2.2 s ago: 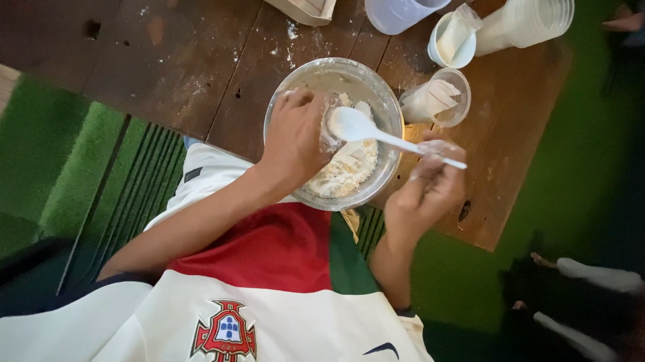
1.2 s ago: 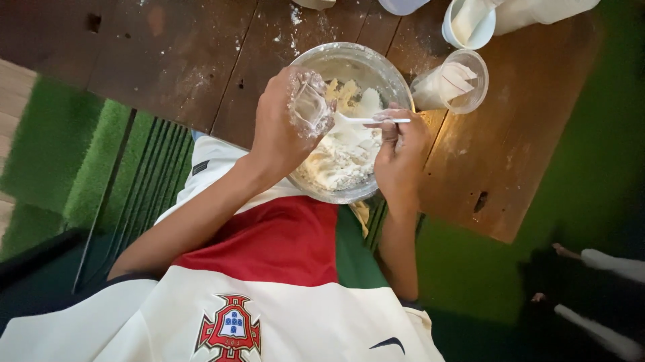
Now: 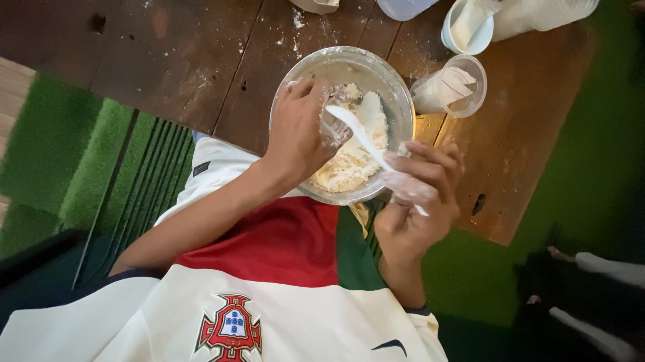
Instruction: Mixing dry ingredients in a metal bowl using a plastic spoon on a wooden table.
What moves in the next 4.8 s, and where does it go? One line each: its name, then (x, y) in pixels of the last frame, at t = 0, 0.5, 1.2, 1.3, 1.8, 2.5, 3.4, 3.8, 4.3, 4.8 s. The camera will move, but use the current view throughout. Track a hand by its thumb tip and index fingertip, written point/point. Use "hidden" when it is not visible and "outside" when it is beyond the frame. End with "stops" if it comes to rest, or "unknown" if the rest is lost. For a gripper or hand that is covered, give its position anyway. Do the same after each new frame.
white plastic spoon: (370, 148) (380, 101) (384, 112) (397, 112) (384, 137) (398, 105) (396, 117) (383, 130) (412, 126) (370, 126)
small clear plastic bag: (336, 123) (310, 105) (310, 106) (315, 106) (333, 116) (316, 106) (318, 108) (323, 114) (321, 108) (317, 105)
left hand: (343, 138)/(332, 99) (340, 111)/(321, 81) (337, 106)/(322, 82) (338, 116)/(321, 72) (352, 129)/(339, 94) (340, 110)/(331, 74) (339, 110)/(327, 73) (341, 132)/(332, 75) (339, 120)/(326, 71) (337, 110)/(326, 68)
right hand: (404, 173)/(379, 183) (404, 110)/(397, 105) (422, 119)/(416, 114) (443, 124)/(433, 119) (425, 161)/(412, 158) (425, 122)/(422, 111) (441, 130)/(431, 122) (425, 151)/(415, 146) (451, 161)/(455, 149) (385, 127)/(378, 125)

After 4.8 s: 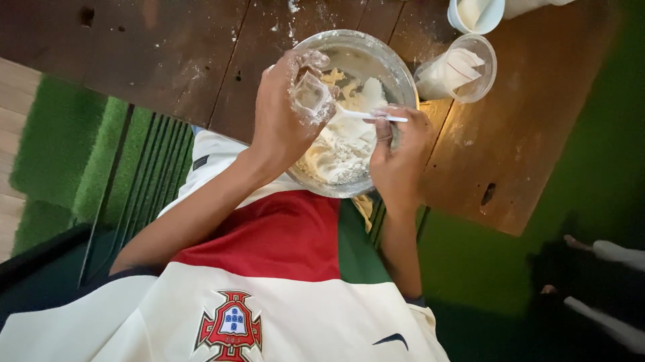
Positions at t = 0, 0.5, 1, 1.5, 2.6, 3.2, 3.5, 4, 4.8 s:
white plastic spoon: (368, 116) (406, 108) (372, 126) (410, 105) (407, 100) (362, 138) (419, 124) (389, 111) (422, 120)
small clear plastic bag: (311, 96) (315, 97) (324, 107) (319, 98) (317, 100) (331, 116) (328, 108) (321, 104) (329, 114)
left hand: (333, 100)/(319, 55) (334, 108)/(320, 58) (338, 126)/(325, 67) (335, 109)/(323, 57) (338, 107)/(320, 54) (335, 135)/(336, 62) (344, 118)/(337, 62) (351, 106)/(335, 56) (333, 138)/(327, 64)
right hand: (384, 116)/(376, 114) (453, 126)/(443, 119) (408, 148)/(402, 145) (443, 134)/(443, 128) (456, 115)/(445, 111) (396, 170)/(387, 172) (460, 165)/(462, 157) (417, 117)/(410, 112) (476, 137)/(467, 132)

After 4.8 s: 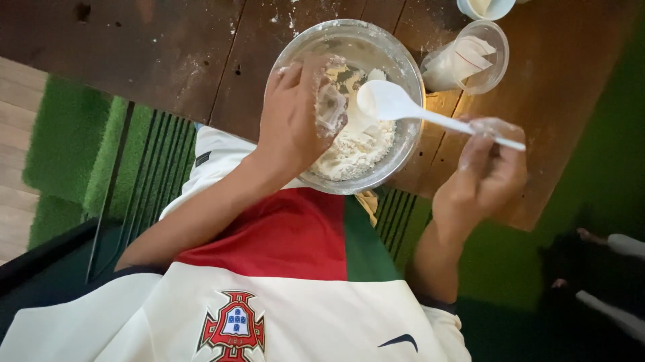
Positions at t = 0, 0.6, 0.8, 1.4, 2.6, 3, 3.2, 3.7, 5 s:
white plastic spoon: (427, 115) (362, 150) (431, 130) (378, 110) (382, 144) (390, 110) (384, 115) (421, 103) (393, 112)
small clear plastic bag: (331, 109) (333, 121) (327, 108) (320, 102) (334, 113) (324, 105) (325, 105) (329, 108) (331, 109)
left hand: (335, 134)/(328, 57) (337, 146)/(329, 65) (344, 118)/(326, 56) (341, 111)/(318, 51) (351, 122)/(331, 59) (348, 116)/(322, 56) (347, 119)/(318, 61) stops
right hand: (484, 133)/(475, 127) (395, 192)/(382, 186) (468, 168)/(462, 162) (405, 108)/(397, 106) (416, 189)/(409, 185) (420, 115)/(415, 112) (412, 117)/(407, 116) (471, 110)/(464, 107) (419, 117)/(413, 117)

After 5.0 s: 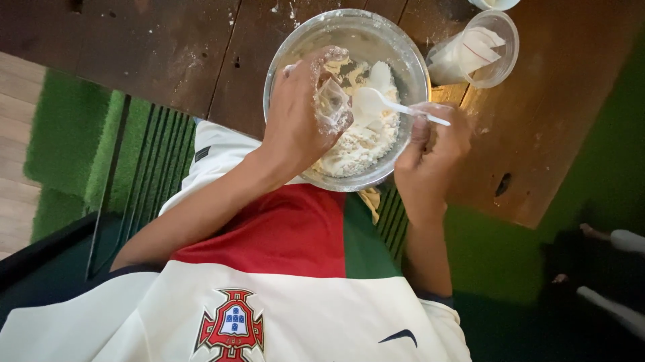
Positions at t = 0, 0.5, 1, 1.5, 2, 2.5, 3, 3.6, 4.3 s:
white plastic spoon: (396, 108) (391, 108) (434, 105) (375, 136) (427, 127) (388, 104) (396, 105) (399, 127) (429, 133)
left hand: (350, 117)/(332, 51) (348, 115)/(335, 53) (347, 117)/(332, 51) (348, 132)/(332, 54) (346, 122)/(333, 52) (347, 118)/(332, 54) (348, 120)/(331, 55) (341, 136)/(333, 58) (348, 127)/(340, 55)
right hand: (423, 113)/(417, 113) (422, 104)/(411, 108) (491, 121)/(480, 118) (410, 176)/(404, 166) (461, 166)/(490, 165) (413, 113)/(406, 113) (433, 105)/(420, 104) (444, 148)/(437, 146) (447, 175)/(454, 182)

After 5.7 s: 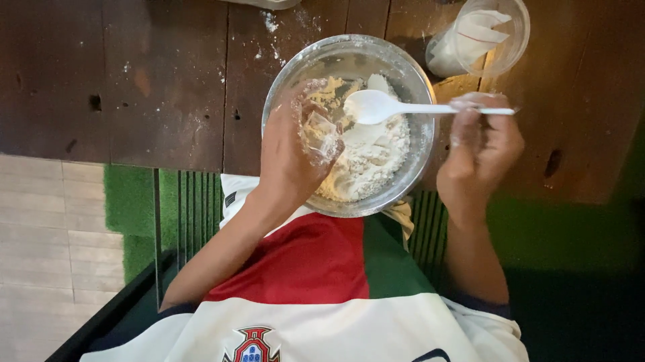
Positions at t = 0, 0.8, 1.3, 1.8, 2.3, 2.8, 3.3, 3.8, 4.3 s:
white plastic spoon: (414, 108) (431, 130) (397, 112) (412, 107) (406, 150) (410, 161) (375, 129) (432, 118) (375, 174)
small clear plastic bag: (321, 138) (327, 135) (325, 135) (324, 137) (333, 143) (329, 138) (316, 135) (323, 136) (339, 145)
left hand: (341, 134)/(313, 99) (347, 145)/(310, 85) (349, 138)/(306, 89) (348, 140)/(309, 91) (353, 149)/(321, 88) (343, 141)/(318, 91) (342, 121)/(319, 95) (344, 137)/(315, 99) (350, 152)/(316, 92)
right hand: (472, 105)/(453, 99) (475, 158)/(472, 156) (421, 115)/(417, 113) (459, 101)/(439, 101) (456, 171)/(442, 161) (458, 199)/(448, 199) (399, 126)/(396, 126) (493, 134)/(476, 125) (404, 214)/(404, 205)

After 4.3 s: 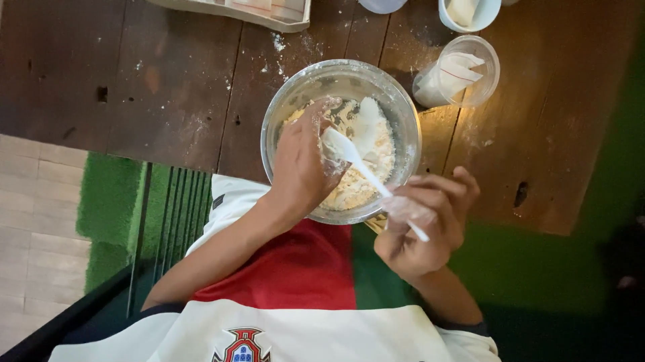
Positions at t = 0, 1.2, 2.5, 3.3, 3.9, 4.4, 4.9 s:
white plastic spoon: (367, 174) (382, 161) (382, 161) (382, 161) (382, 161) (382, 161) (393, 151)
small clear plastic bag: (334, 153) (331, 151) (364, 132) (379, 127) (375, 126) (348, 149) (329, 143)
left hand: (343, 162)/(318, 102) (355, 159)/(331, 106) (341, 141)/(345, 126) (326, 119)/(327, 126) (350, 179)/(364, 89) (368, 164)/(373, 142) (355, 144)/(346, 140)
right hand: (390, 209)/(391, 204) (398, 160)/(418, 126) (383, 132)/(387, 134) (397, 133)/(405, 138) (388, 128)/(396, 135) (360, 148)/(372, 161) (383, 148)/(392, 137)

